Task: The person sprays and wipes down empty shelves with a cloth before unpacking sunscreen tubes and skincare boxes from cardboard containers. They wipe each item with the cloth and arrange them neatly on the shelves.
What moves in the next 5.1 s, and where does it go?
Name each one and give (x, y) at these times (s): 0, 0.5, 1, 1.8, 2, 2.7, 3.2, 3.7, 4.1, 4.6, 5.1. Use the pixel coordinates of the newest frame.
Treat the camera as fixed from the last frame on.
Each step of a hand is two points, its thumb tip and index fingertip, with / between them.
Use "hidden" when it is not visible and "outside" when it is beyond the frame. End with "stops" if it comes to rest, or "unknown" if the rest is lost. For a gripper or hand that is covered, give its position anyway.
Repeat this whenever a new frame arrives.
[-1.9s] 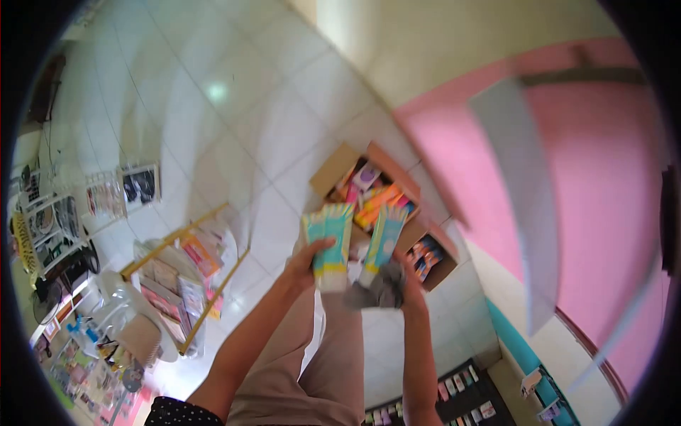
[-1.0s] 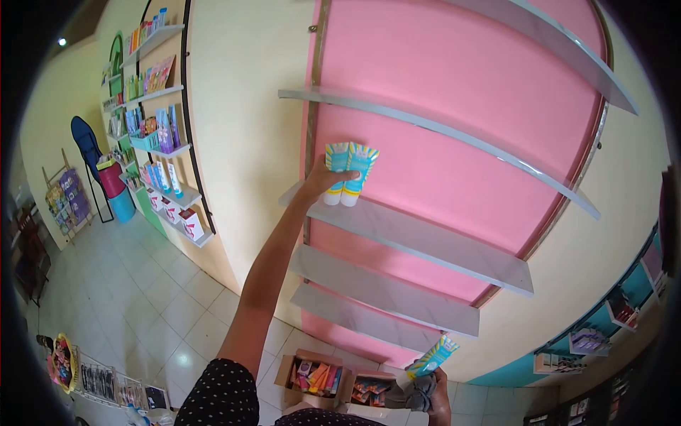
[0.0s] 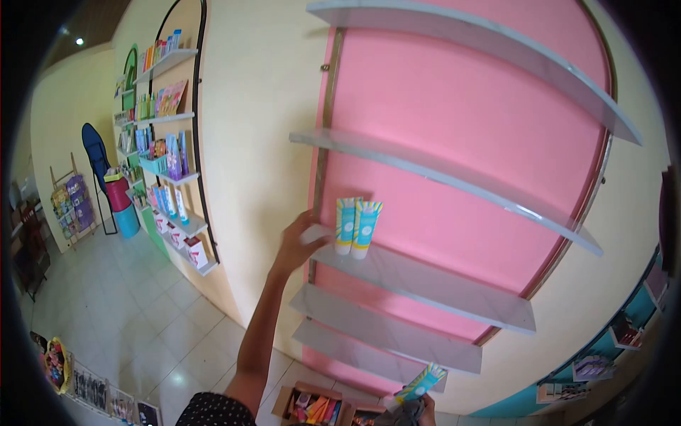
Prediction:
teal sunscreen tube with white cap: (418, 386) (363, 357) (367, 347) (366, 355) (367, 353) (402, 358) (429, 372) (546, 296) (592, 200) stops
gray cleaning cloth: (404, 415) (362, 402) (374, 363) (428, 364) (425, 378) (394, 376) (412, 389) (451, 409) (477, 425) (485, 422) (485, 423)
left hand: (326, 241)/(315, 216) (361, 364)/(367, 362) (344, 353)/(371, 346) (355, 350)/(370, 346) (355, 351)/(370, 345) (353, 391)/(392, 353) (392, 404)/(413, 360) (534, 307)/(536, 267) (597, 194)/(596, 186) (594, 227)/(589, 200) (591, 225)/(588, 200)
right hand: (414, 403)/(406, 393) (364, 385)/(365, 370) (357, 386)/(369, 362) (455, 353)/(459, 334) (450, 367)/(447, 351) (374, 393)/(386, 377) (389, 397)/(408, 385) (471, 401)/(477, 391) (494, 418)/(499, 410) (500, 413)/(503, 406) (500, 414)/(503, 407)

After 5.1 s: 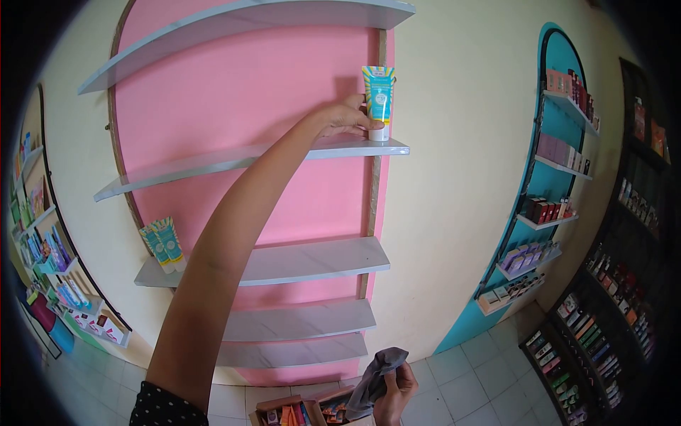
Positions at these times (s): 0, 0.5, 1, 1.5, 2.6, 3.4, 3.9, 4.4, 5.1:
teal sunscreen tube with white cap: (158, 248) (158, 248) (160, 247) (131, 263) (205, 184) (347, 103) stops
teal sunscreen tube with white cap: (171, 244) (171, 244) (171, 244) (171, 244) (171, 244) (171, 244) (171, 244) (169, 243) (218, 311)
gray cleaning cloth: (375, 380) (364, 383) (294, 383) (277, 391) (303, 363) (361, 377) (359, 384) (304, 378) (226, 342)
left hand: (384, 128)/(377, 106) (311, 140)/(304, 103) (167, 264)/(155, 250) (144, 280)/(139, 271) (213, 219)/(221, 187) (357, 113)/(353, 103) (280, 143)/(273, 114) (178, 257)/(160, 246) (205, 332)/(218, 317)
right hand: (387, 366)/(389, 357) (378, 368)/(378, 359) (311, 362)/(310, 352) (294, 372)/(290, 360) (324, 349)/(319, 343) (385, 367)/(381, 363) (386, 371)/(385, 363) (324, 359)/(321, 352) (232, 357)/(231, 337)

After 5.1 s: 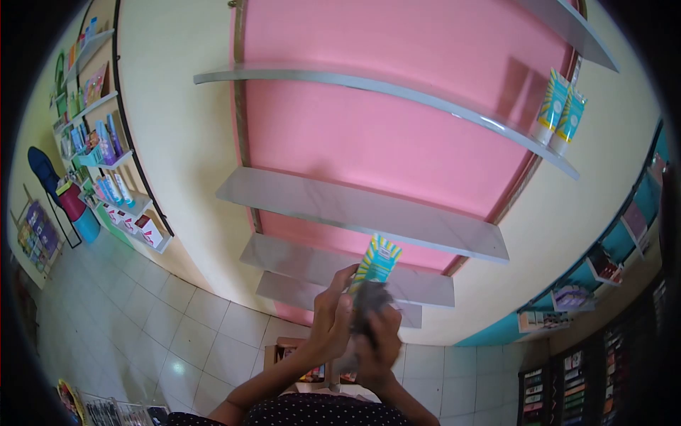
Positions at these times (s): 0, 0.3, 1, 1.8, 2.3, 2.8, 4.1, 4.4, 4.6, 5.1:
teal sunscreen tube with white cap: (375, 271) (363, 277) (373, 292) (397, 315) (398, 310) (506, 89) (527, 92) (527, 92) hidden hidden
gray cleaning cloth: (367, 308) (358, 320) (376, 321) (415, 329) (390, 340) (465, 342) (435, 344) (408, 321) (420, 278) (312, 250)
left hand: (349, 294)/(358, 273) (318, 303)/(349, 268) (338, 330)/(358, 284) (362, 355)/(380, 301) (367, 352)/(382, 299) (507, 99)/(500, 93) unknown
right hand: (371, 328)/(376, 302) (346, 340)/(341, 323) (374, 338)/(370, 326) (381, 353)/(402, 332) (372, 352)/(382, 342) (494, 334)/(477, 340) (471, 331)/(456, 343) (480, 301)/(469, 284) (454, 232)/(465, 216) (311, 241)/(321, 226)

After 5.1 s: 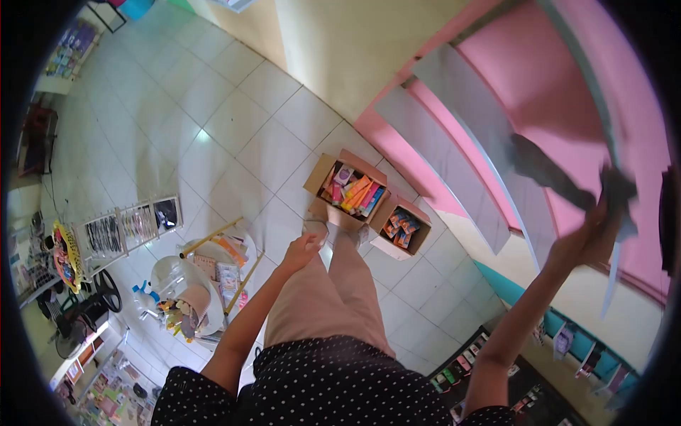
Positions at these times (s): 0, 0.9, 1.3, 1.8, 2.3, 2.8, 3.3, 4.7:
gray cleaning cloth: (580, 192) (343, 208) (349, 203) (358, 209) (352, 207) (347, 200) (362, 202) (523, 367)
orange sunscreen tube with striped edges: hidden hidden hidden (337, 183) (334, 193) (325, 216) (325, 220) (572, 313)
orange sunscreen tube with striped edges: hidden (347, 177) (347, 177) (347, 177) (347, 177) (341, 174) (356, 209) (589, 345)
white and purple sunscreen box: (344, 175) (344, 175) (343, 173) (363, 192) (360, 191) hidden hidden hidden
left hand: (319, 247)/(314, 234) (331, 187)/(327, 179) (338, 178)/(330, 174) (334, 188)/(332, 179) (336, 195)/(333, 195) (324, 204)/(329, 209) (329, 215)/(330, 216) (561, 343)/(579, 305)
right hand: (598, 197)/(610, 188) (338, 190)/(345, 186) (341, 176)/(346, 177) (365, 196)/(368, 196) (366, 186)/(370, 179) (349, 178)/(346, 169) (366, 214)/(360, 205) (545, 351)/(561, 339)

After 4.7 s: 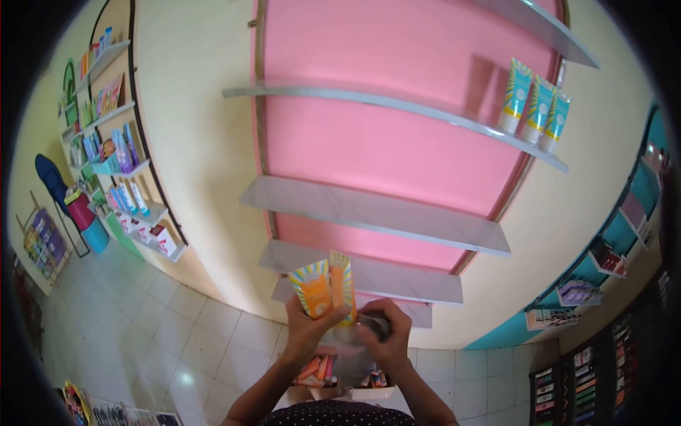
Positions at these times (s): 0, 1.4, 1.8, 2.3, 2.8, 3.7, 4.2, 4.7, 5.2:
gray cleaning cloth: (362, 346) (336, 133) (375, 194) (328, 400) (318, 382) (325, 377) stops
orange sunscreen tube with striped edges: (314, 293) (253, 50) hidden hidden hidden hidden hidden hidden hidden
orange sunscreen tube with striped edges: (342, 290) (293, 47) hidden hidden hidden hidden hidden hidden hidden
white and purple sunscreen box: hidden hidden hidden hidden (298, 363) (314, 367) stops
left hand: (345, 310)/(333, 287) (260, 63)/(266, 56) (167, 170)/(160, 162) (287, 390)/(283, 386) (297, 371)/(291, 371) (298, 370)/(294, 373) (296, 378)/(294, 376) stops
right hand: (366, 326)/(366, 310) (289, 71)/(298, 64) (427, 122)/(428, 109) (320, 395)/(324, 393) (301, 367)/(309, 364) (322, 370)/(327, 370) (325, 377)/(330, 377) stops

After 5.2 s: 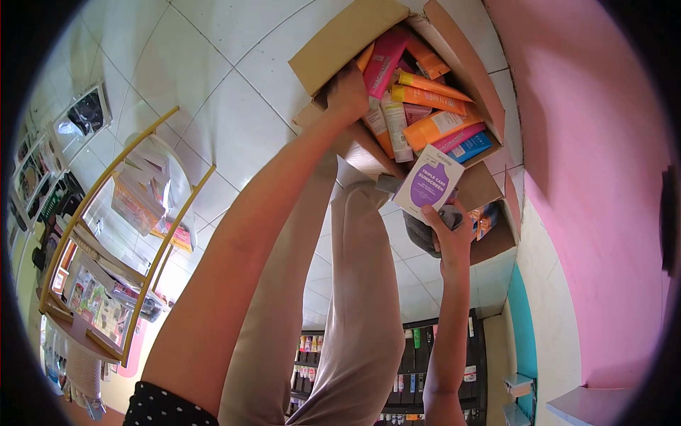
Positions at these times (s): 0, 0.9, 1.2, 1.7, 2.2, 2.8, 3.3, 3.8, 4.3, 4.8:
gray cleaning cloth: (426, 232) outside hidden hidden hidden hidden hidden hidden hidden hidden
right hand: (426, 205)/(433, 202) outside unknown

